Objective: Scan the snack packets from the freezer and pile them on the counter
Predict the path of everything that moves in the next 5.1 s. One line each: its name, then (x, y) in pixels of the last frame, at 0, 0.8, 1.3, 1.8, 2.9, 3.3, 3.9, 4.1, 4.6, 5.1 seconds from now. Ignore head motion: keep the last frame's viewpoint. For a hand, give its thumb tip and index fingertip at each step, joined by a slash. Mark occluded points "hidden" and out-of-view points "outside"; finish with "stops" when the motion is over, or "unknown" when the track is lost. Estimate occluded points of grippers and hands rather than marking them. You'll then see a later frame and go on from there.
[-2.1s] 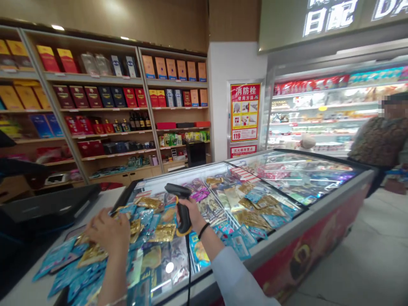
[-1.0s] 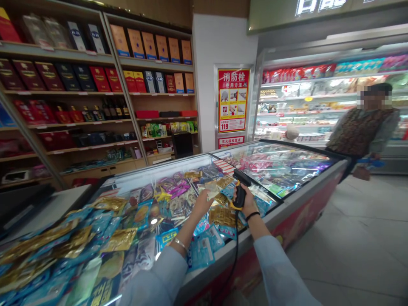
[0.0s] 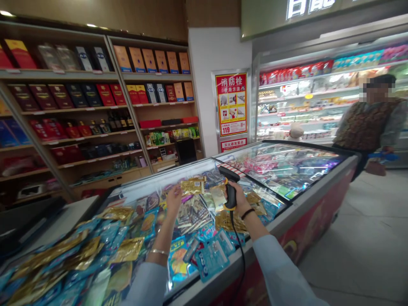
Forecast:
black and yellow barcode scanner: (230, 186) (202, 196) (203, 197) (114, 231) (116, 237) (139, 215) (229, 191) (239, 194) (236, 198) (227, 197)
gold snack packet: (193, 185) (176, 188) (131, 212) (58, 249) (61, 251) (49, 254) stops
gold snack packet: hidden hidden hidden hidden hidden hidden (226, 221) (226, 221) (225, 219) (220, 216)
left hand: (182, 190)/(181, 186) (166, 194)/(167, 188) unknown
right hand: (228, 181)/(226, 184) (198, 193)/(199, 196) (197, 191)/(196, 194) (110, 225)/(111, 234) (112, 229)/(111, 236) (135, 209)/(134, 215) (227, 185)/(227, 190) (235, 188)/(234, 191) (235, 193)/(235, 197) unknown

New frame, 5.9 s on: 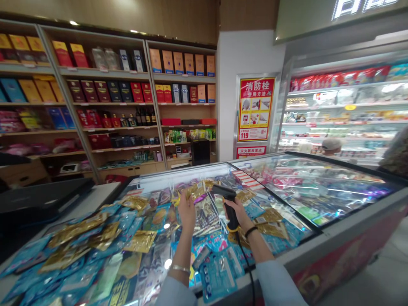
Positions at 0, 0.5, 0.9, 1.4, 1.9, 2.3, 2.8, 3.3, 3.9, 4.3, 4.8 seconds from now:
black and yellow barcode scanner: (229, 205) (233, 202) (150, 211) (135, 227) (135, 227) (143, 218) (192, 195) (250, 197) (265, 213) stops
gold snack packet: (190, 193) (172, 191) (79, 218) (84, 224) (84, 225) (82, 224) (77, 228) stops
gold snack packet: hidden hidden hidden hidden hidden (241, 240) (241, 240) (241, 240) (243, 237) (243, 237) (235, 224)
left hand: (190, 196)/(187, 188) (166, 196)/(160, 186) (68, 221)/(67, 209) (76, 229)/(70, 230) (73, 227)/(69, 225) (65, 222)/(60, 223) (137, 187)/(135, 184) (202, 195)/(202, 191) (235, 229)/(233, 217) (239, 240)/(234, 227) (225, 228)/(224, 219)
right hand: (225, 200)/(225, 203) (229, 196)/(224, 197) (149, 204)/(146, 208) (133, 219)/(131, 225) (133, 221)/(130, 226) (142, 211)/(139, 213) (190, 188)/(185, 188) (249, 191)/(243, 190) (265, 206)/(258, 205) (262, 206)/(256, 206) (261, 204)/(258, 207)

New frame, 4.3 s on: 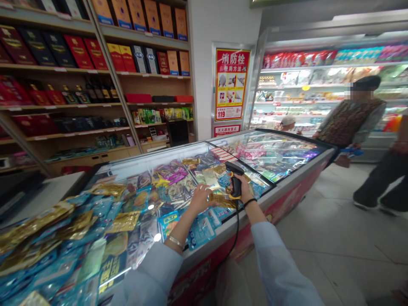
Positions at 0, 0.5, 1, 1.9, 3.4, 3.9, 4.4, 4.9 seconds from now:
black and yellow barcode scanner: (235, 180) (236, 179) (213, 177) (212, 178) hidden (122, 214) stops
gold snack packet: (220, 201) (214, 192) (168, 173) (171, 170) (39, 219) (35, 225) (38, 223) (35, 226)
left hand: (217, 204)/(213, 195) (205, 197)/(204, 190) (169, 178)/(165, 173) (170, 175)/(166, 170) (23, 227)/outside (28, 229)/(25, 230) (25, 229)/(25, 228) outside/(4, 234)
right hand: (235, 174)/(230, 175) (234, 173)/(232, 176) (209, 172)/(207, 174) (208, 176)/(208, 177) unknown

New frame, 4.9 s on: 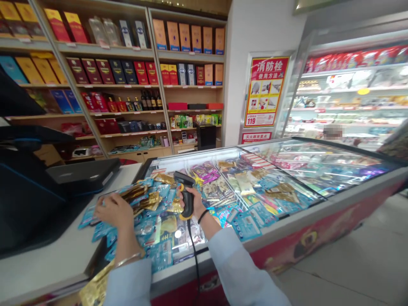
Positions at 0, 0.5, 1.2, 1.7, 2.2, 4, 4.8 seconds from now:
black and yellow barcode scanner: (186, 194) (250, 171) (294, 183) (293, 183) (293, 183) (234, 183) (239, 178)
blue snack packet: hidden hidden (270, 178) (270, 178) (268, 176) (203, 170) (202, 170)
left hand: (116, 195)/(117, 194) (179, 169)/(180, 167) (256, 182)/(254, 180) (267, 184)/(259, 181) (263, 185)/(256, 176) (201, 174)/(199, 172) (201, 174)/(199, 173)
right hand: (188, 187)/(181, 190) (250, 167)/(243, 167) (297, 180)/(291, 179) (294, 179)/(288, 179) (295, 180)/(289, 179) (231, 179)/(230, 181) (240, 175)/(236, 176)

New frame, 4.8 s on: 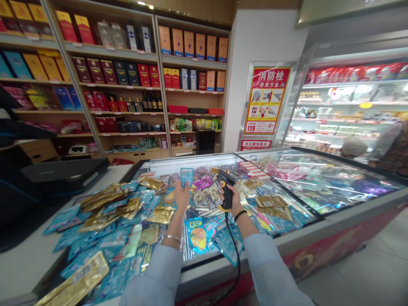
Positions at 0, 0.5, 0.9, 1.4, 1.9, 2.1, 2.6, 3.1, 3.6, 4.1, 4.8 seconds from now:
black and yellow barcode scanner: (227, 189) (236, 181) (204, 183) (150, 208) (150, 210) (150, 210) (149, 210) (158, 209) (194, 212) (240, 207) (270, 197)
blue snack packet: (187, 178) (172, 173) (134, 179) (102, 205) (106, 208) (107, 208) stops
left hand: (187, 182)/(186, 180) (174, 177)/(173, 176) (137, 185)/(135, 179) (99, 211)/(92, 204) (96, 213)/(87, 207) (96, 213)/(84, 209) (95, 213)/(84, 208) (111, 210)/(110, 198) (139, 199)/(137, 188) (197, 199)/(199, 190) (227, 216)/(223, 214)
right hand: (227, 186)/(224, 187) (237, 178)/(232, 178) (205, 179)/(200, 179) (150, 201)/(147, 204) (150, 204)/(146, 206) (150, 204)/(146, 206) (150, 204)/(145, 207) (159, 205)/(154, 205) (195, 207)/(190, 207) (242, 204)/(235, 201) (271, 192)/(266, 193)

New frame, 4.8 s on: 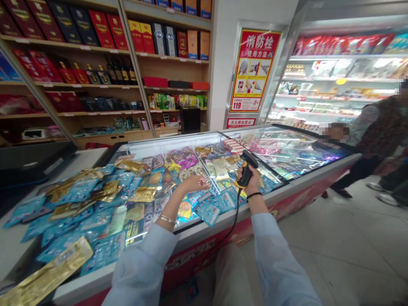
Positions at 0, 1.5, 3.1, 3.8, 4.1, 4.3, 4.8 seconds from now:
black and yellow barcode scanner: (247, 169) (219, 168) (219, 168) (195, 165) (155, 182) (143, 192) (146, 195)
small blue and red packet: (204, 186) (189, 164) (182, 154) (110, 165) (70, 196) (72, 201) hidden
left hand: (209, 188)/(205, 187) (188, 163)/(186, 164) (177, 156)/(169, 150) (105, 168)/(94, 159) (67, 191)/(62, 183) (75, 196)/(71, 188) (90, 205)/(89, 200)
right hand: (248, 165)/(244, 166) (218, 163)/(215, 165) (217, 166)/(213, 166) (195, 160)/(189, 159) (154, 176)/(150, 179) (141, 184)/(138, 188) (146, 185)/(136, 193)

